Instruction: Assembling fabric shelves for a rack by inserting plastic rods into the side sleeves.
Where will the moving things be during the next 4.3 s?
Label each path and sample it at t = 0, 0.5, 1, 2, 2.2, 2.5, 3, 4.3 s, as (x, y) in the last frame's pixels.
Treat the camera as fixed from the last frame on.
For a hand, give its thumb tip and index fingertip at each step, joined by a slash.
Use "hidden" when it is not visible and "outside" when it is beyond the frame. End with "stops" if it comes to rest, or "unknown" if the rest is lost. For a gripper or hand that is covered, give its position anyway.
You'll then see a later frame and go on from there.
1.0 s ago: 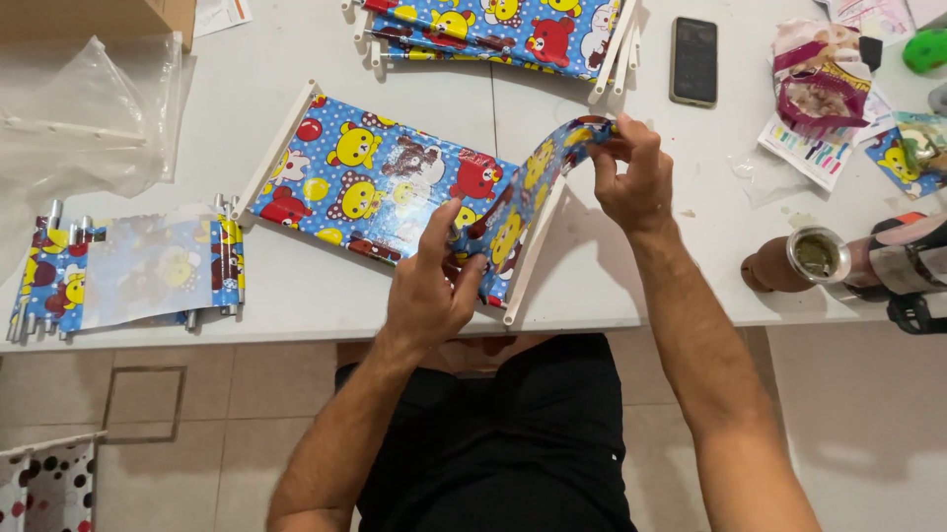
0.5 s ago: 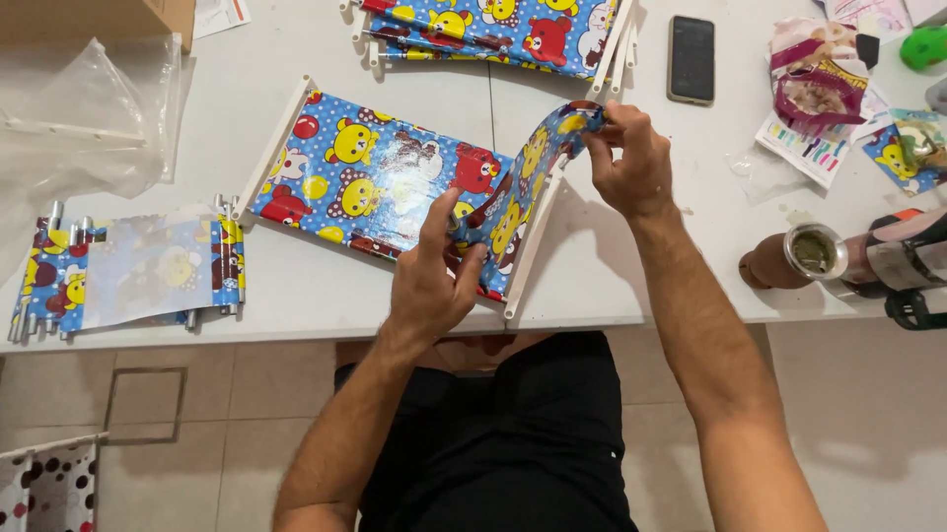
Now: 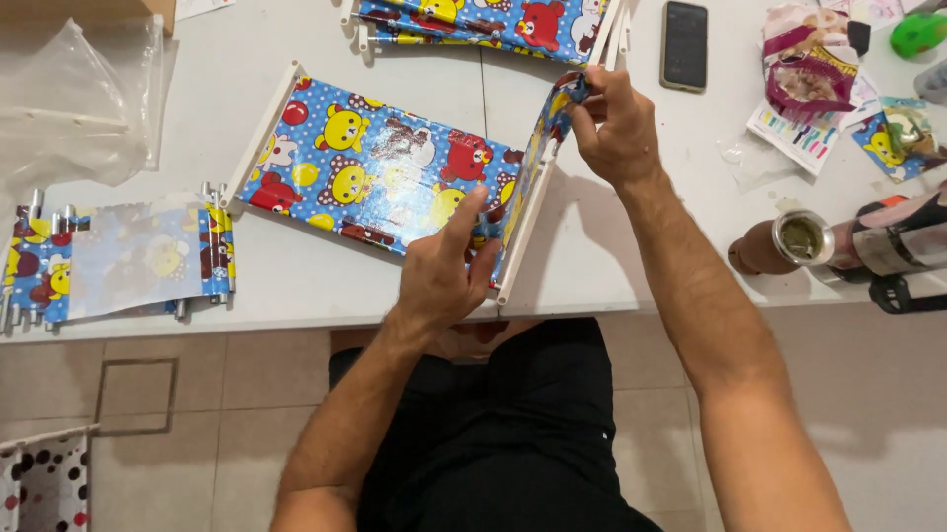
blue bear-print fabric shelf with white end bars: (388, 177) (388, 177) (390, 170) (443, 142) (443, 142) (442, 142) (442, 141) (443, 162)
bear-print fabric panel with metal rods: (539, 155) (548, 158) (565, 193) (605, 109) (601, 109) (603, 108) (602, 109) (603, 119)
left hand: (495, 248)/(478, 197) (514, 276)/(510, 252) (508, 295)/(518, 266) (590, 227)/(591, 207) (590, 227)/(591, 207) (589, 229)/(591, 206) (590, 228)/(590, 207) (588, 238)/(582, 221)
right hand: (572, 106)/(589, 83) (524, 261)/(551, 207) (580, 237)/(592, 237) (643, 183)/(654, 148) (635, 182)/(646, 148) (642, 184)/(654, 150) (636, 186)/(647, 155) (610, 203)/(675, 181)

